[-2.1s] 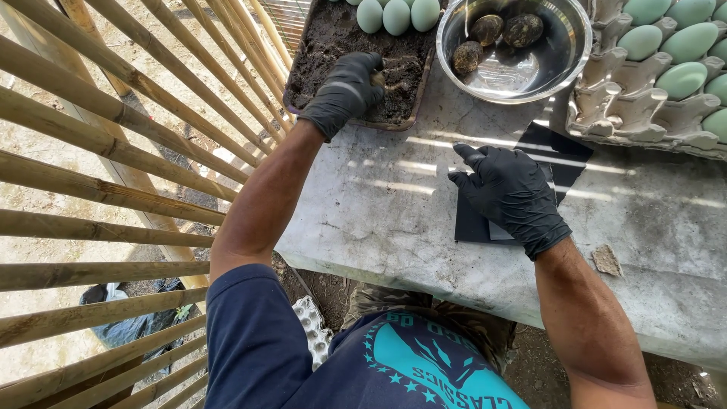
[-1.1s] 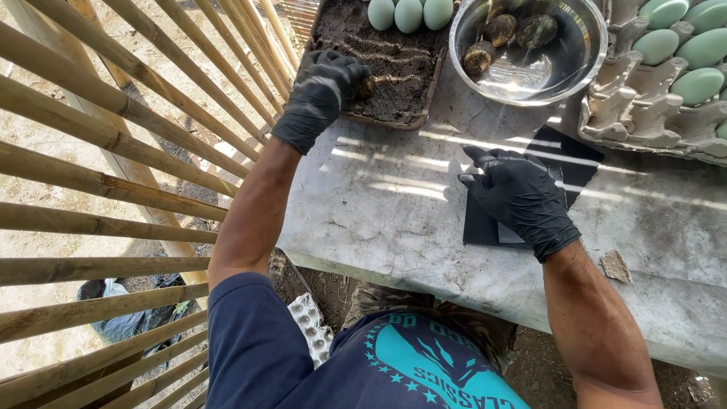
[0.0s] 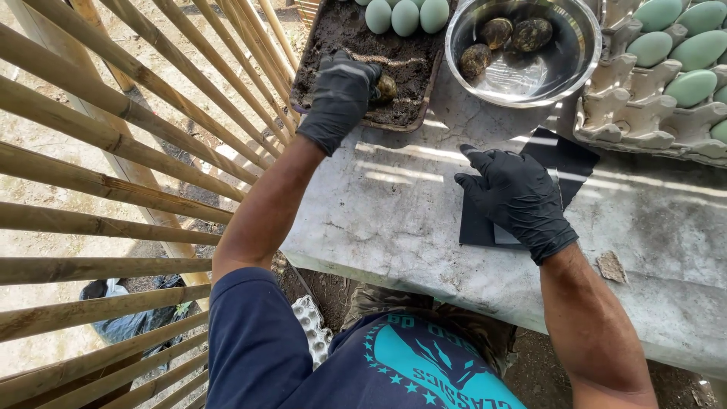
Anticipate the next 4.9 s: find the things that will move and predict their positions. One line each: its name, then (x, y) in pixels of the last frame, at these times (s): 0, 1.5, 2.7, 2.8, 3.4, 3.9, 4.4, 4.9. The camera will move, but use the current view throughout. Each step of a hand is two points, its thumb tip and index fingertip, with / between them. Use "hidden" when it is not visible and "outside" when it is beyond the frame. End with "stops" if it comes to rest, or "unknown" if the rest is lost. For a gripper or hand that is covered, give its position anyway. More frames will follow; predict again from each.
mud-coated egg: (384, 87) (407, 97) (332, 29) (337, 28) (342, 41) (351, 57) (360, 69) (378, 87)
left hand: (362, 66)/(368, 79) (403, 99)/(407, 69) (331, 42)/(327, 8) (343, 44)/(334, 11) (334, 47)/(336, 26) (355, 54)/(349, 43) (360, 67)/(355, 63) (385, 65)/(374, 65)

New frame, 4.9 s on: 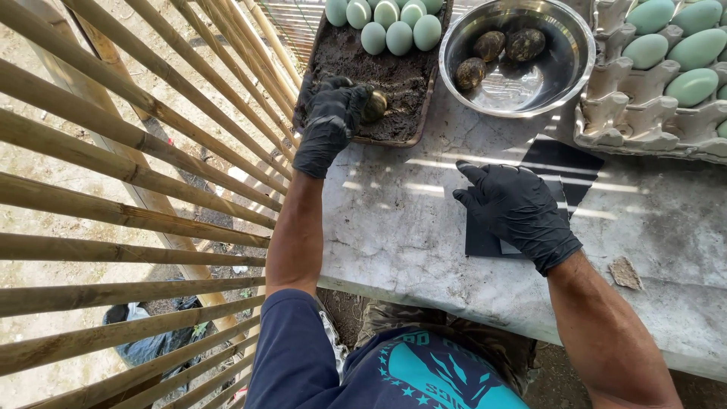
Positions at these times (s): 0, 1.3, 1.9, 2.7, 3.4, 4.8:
mud-coated egg: (374, 106) (402, 121) (385, 112) (367, 85) (359, 79) (341, 98)
left hand: (378, 85)/(368, 85) (401, 111)/(402, 103) (375, 103)/(369, 87) (360, 83)/(332, 42) (366, 73)/(328, 26) (330, 72)/(345, 69)

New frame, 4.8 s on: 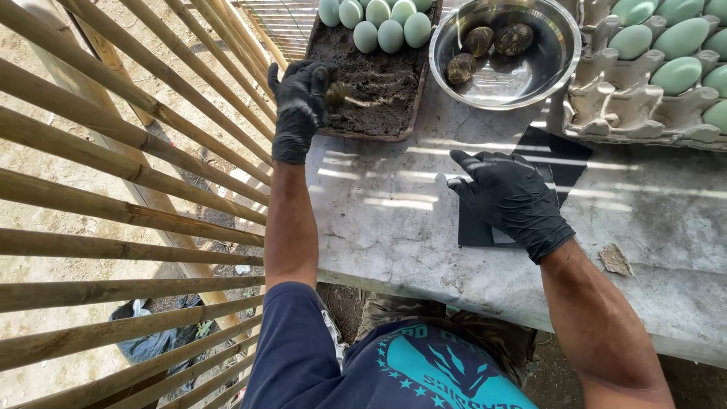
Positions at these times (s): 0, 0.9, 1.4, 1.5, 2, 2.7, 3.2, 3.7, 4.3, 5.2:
mud-coated egg: (334, 95) (349, 108) (368, 112) (372, 113) (360, 106) (346, 108) (339, 69) (340, 76) (356, 80) (360, 83)
left hand: (322, 71)/(337, 68) (346, 93)/(341, 78) (388, 114)/(374, 90) (388, 120)/(376, 105) (364, 103)/(366, 83) (355, 119)/(353, 98) (342, 83)/(334, 65) (336, 87)/(331, 70) (358, 87)/(357, 72) (359, 84)/(362, 72)

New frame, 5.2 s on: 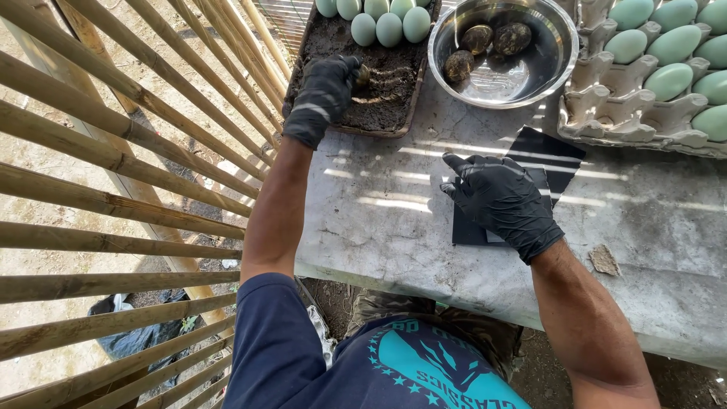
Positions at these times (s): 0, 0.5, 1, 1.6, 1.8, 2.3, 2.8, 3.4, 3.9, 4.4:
mud-coated egg: (360, 76) (362, 83) (365, 92) (369, 99) (369, 98) (357, 49) (352, 69) (355, 90) (365, 99) (361, 88)
left hand: (359, 77)/(363, 65) (361, 68)/(358, 74) (360, 79)/(361, 65) (371, 106)/(374, 90) (368, 101)/(366, 97) (355, 53)/(356, 53) (332, 80)/(355, 68) (344, 85)/(360, 78) (367, 78)/(378, 75) (364, 92)/(373, 82)
right hand: (448, 188)/(445, 155) (447, 186)/(450, 174) (447, 186)/(445, 157) (447, 188)/(474, 202) (447, 187)/(480, 204) (448, 186)/(449, 168) (449, 187)/(446, 157) (446, 186)/(452, 184) (448, 184)/(446, 157) (449, 185)/(464, 197)

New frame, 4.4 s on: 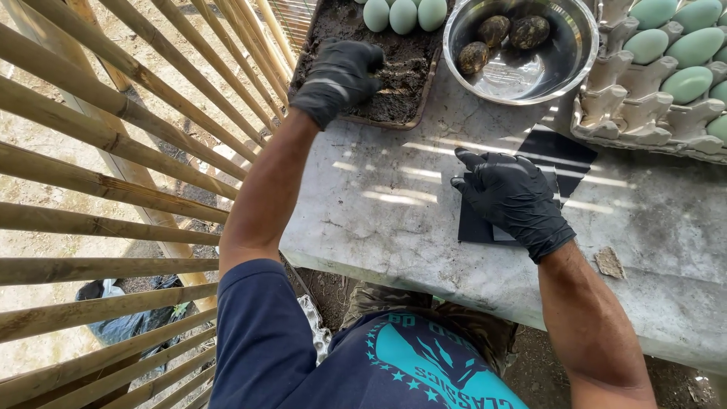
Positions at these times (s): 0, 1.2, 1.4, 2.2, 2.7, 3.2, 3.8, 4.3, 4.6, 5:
mud-coated egg: (370, 75) (354, 84) (355, 82) (364, 52) (374, 64) (379, 65) (391, 70) (390, 67) (377, 66) (354, 73)
left hand: (374, 79)/(383, 69) (349, 92)/(358, 61) (344, 75)/(355, 67) (335, 27)/(351, 15) (346, 54)/(332, 46) (367, 58)/(361, 58) (396, 77)/(390, 50) (389, 76)/(396, 64) (366, 81)/(386, 53) (355, 58)/(359, 30)
right hand: (458, 181)/(472, 193) (457, 186)/(453, 155) stops

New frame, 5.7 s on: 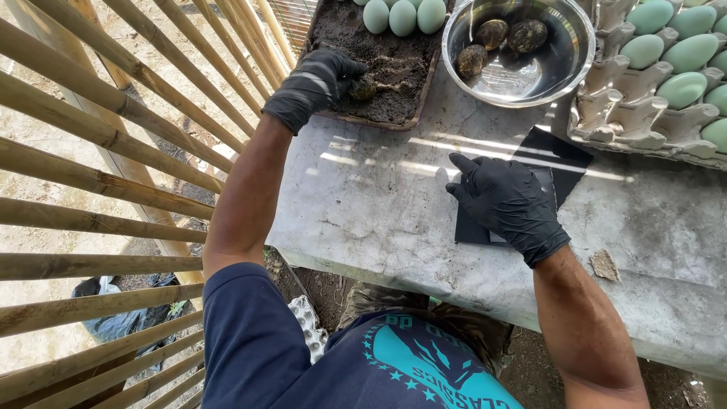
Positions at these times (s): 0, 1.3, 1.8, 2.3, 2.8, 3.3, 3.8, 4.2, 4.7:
mud-coated egg: (361, 87) (366, 82) (374, 72) (369, 86) (366, 93) (366, 91) (367, 69) (385, 71) (377, 88)
left hand: (355, 78)/(365, 68) (359, 62)/(366, 54) (380, 65)/(380, 60) (375, 82)/(383, 70) (368, 94)/(377, 71) (358, 104)/(373, 81) (367, 79)/(373, 68) (390, 82)/(393, 55) (387, 68)/(373, 68)
right hand: (453, 188)/(452, 156) (455, 189)/(457, 156) (455, 187)/(453, 165) (456, 187)/(454, 156) (455, 187)/(452, 156) (454, 186)/(454, 171) (454, 188)/(455, 155) stops

